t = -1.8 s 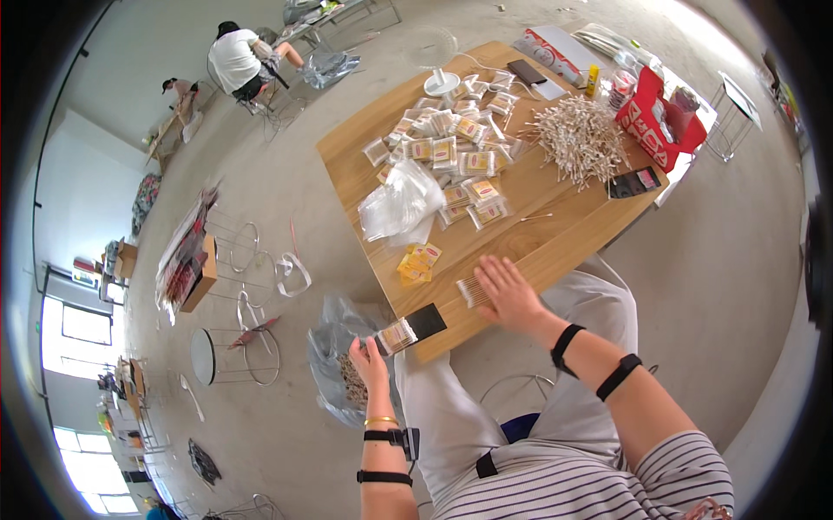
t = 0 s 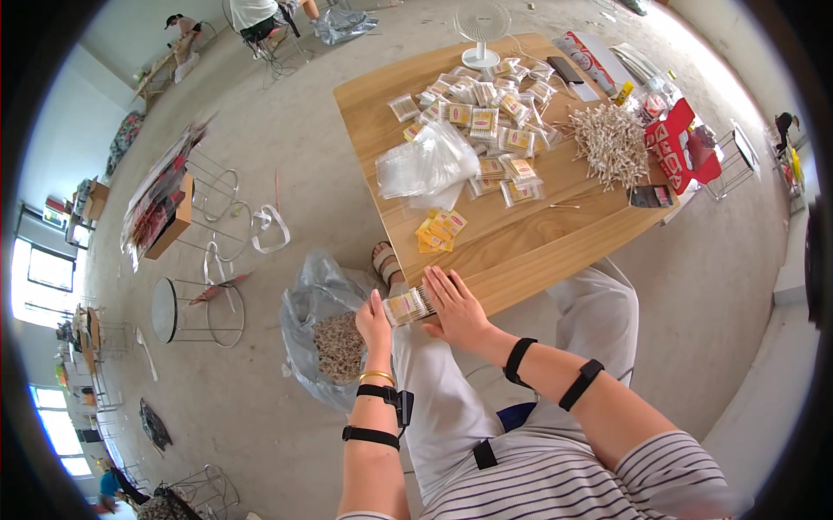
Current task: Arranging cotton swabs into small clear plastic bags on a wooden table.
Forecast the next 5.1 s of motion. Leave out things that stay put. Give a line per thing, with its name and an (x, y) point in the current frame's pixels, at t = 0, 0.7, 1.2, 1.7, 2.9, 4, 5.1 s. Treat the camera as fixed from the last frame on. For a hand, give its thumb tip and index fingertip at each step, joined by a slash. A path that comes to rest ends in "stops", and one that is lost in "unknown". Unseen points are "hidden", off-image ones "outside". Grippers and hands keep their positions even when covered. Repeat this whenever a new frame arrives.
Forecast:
left hand: (374, 289)/(381, 314) (354, 290)/(350, 282) (552, 261)/(544, 223) (558, 254)/(551, 220) (548, 268)/(543, 226) (534, 257)/(526, 214) (535, 260)/(527, 222)
right hand: (421, 327)/(427, 277) (575, 231)/(583, 212) (571, 185)/(574, 169) (574, 196)/(582, 186) (578, 210)/(579, 195) (549, 231)/(544, 228) (559, 194)/(561, 196)

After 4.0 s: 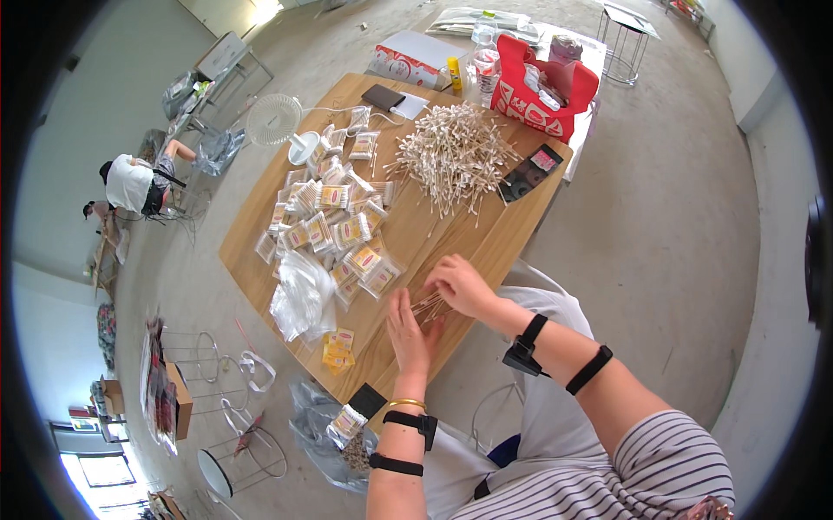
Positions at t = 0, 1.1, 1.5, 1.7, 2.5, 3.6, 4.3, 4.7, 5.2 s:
left hand: (438, 317)/(404, 288) (441, 318)/(414, 290) (439, 320)/(401, 295) (441, 321)/(409, 296) (444, 330)/(407, 300) (441, 330)/(409, 300) (436, 328)/(402, 302) (423, 319)/(392, 299) (422, 316)/(390, 299)
right hand: (438, 286)/(431, 286) (432, 240)/(434, 242) (427, 297)/(418, 293) (443, 266)/(426, 252) (435, 283)/(436, 280) (444, 314)/(445, 311) (447, 304)/(447, 300) (447, 304)/(445, 301) (447, 310)/(444, 308)

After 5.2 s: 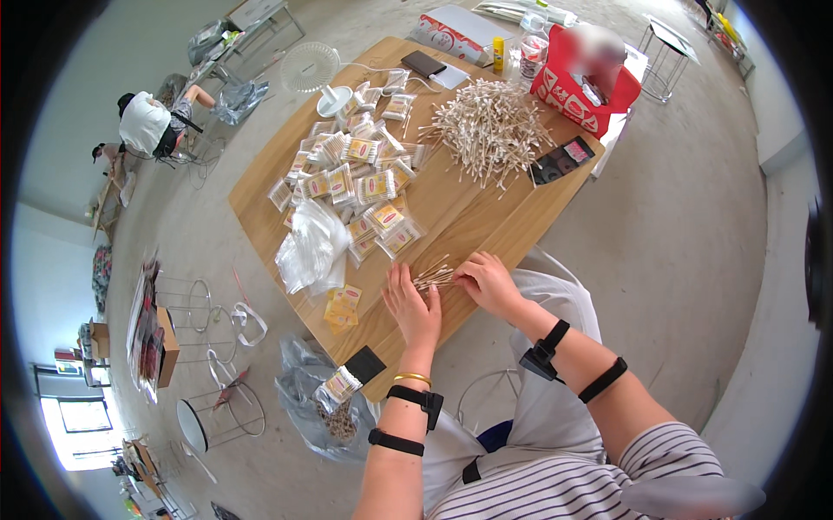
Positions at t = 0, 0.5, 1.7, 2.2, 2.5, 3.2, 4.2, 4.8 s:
left hand: (433, 285)/(403, 263) (435, 289)/(405, 264) (435, 286)/(398, 265) (442, 315)/(414, 280) (446, 312)/(413, 276) (458, 298)/(413, 268) (457, 296)/(425, 266) (457, 302)/(424, 270)
right hand: (460, 282)/(457, 280) (467, 266)/(464, 264) (472, 284)/(474, 282) (466, 296)/(464, 290) (452, 290)/(450, 283) (442, 265)/(443, 262) (451, 260)/(453, 259) (442, 254)/(438, 250)

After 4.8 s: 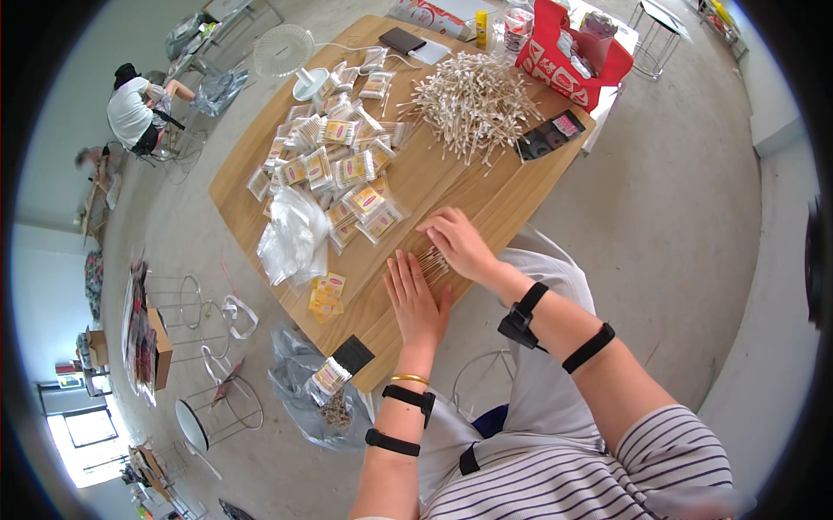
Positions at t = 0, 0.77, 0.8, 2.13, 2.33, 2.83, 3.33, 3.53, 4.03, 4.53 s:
bunch of wooden cotton swabs: (428, 263) (421, 262) (422, 262) (424, 268) (421, 274) (403, 282) (427, 269) (425, 272) stops
left hand: (445, 285)/(408, 254) (445, 276)/(399, 251) (446, 279)/(401, 252) (449, 294)/(410, 260) (436, 300)/(392, 264) (428, 288)/(381, 259) (435, 285)/(402, 249) (437, 290)/(404, 253) (429, 298)/(390, 270) (430, 295)/(390, 267)
right hand: (426, 236)/(421, 233) (447, 227)/(445, 218) (447, 227)/(444, 218) (443, 228)/(442, 222) (446, 227)/(443, 221) (405, 260)/(397, 253) (455, 210)/(449, 204) (497, 185)/(498, 174) (487, 171)/(491, 168) (432, 248)/(431, 244)

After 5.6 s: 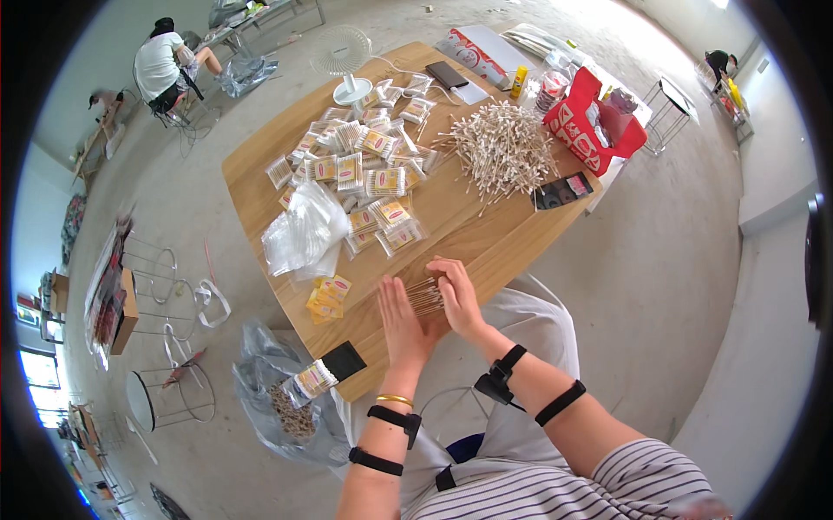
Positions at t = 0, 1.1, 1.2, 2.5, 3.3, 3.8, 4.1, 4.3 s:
small clear plastic bag with yellow label: (312, 381) (312, 381) (312, 381) (312, 381) (312, 381) (312, 381) (329, 366) (326, 369)
bunch of wooden cotton swabs: (424, 296) (417, 289) (416, 285) (432, 295) (415, 299) (411, 308) (361, 345) (355, 350)
left hand: (430, 315)/(395, 278) (413, 292)/(384, 266) (414, 291)/(387, 265) (444, 311)/(418, 281) (436, 310)/(393, 282) (333, 380)/(298, 367) (301, 357)/(313, 363) (304, 359)/(321, 361)
right hand: (446, 276)/(435, 264) (427, 278)/(417, 265) (423, 280)/(413, 267) (457, 246)/(459, 243) (423, 319)/(425, 274) (414, 329)/(416, 282) (367, 367)/(359, 324) (366, 368)/(358, 325)

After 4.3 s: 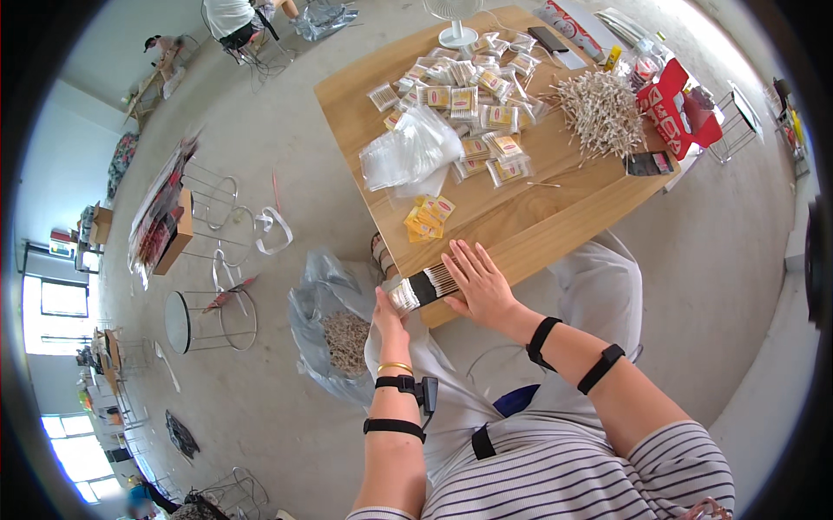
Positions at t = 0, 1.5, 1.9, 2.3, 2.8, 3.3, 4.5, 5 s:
small clear plastic bag with yellow label: (402, 296) (402, 298) (398, 299) (398, 300) (395, 302) (399, 298) (374, 306) (346, 345)
bunch of wooden cotton swabs: (440, 278) (424, 290) (425, 286) (416, 292) hidden hidden hidden hidden
left hand: (376, 286)/(392, 291) (367, 287)/(382, 289) (361, 284)/(383, 304) (367, 284)/(384, 297) (361, 301)/(375, 298) (394, 293)/(398, 289) (384, 297)/(394, 290) (354, 330)/(361, 308)
right hand: (447, 299)/(447, 253) (424, 308)/(412, 272) (425, 311)/(427, 257) (410, 321)/(411, 269) (420, 306)/(422, 267) (426, 294)/(421, 273) (407, 308)/(397, 300) (381, 321)/(385, 320)

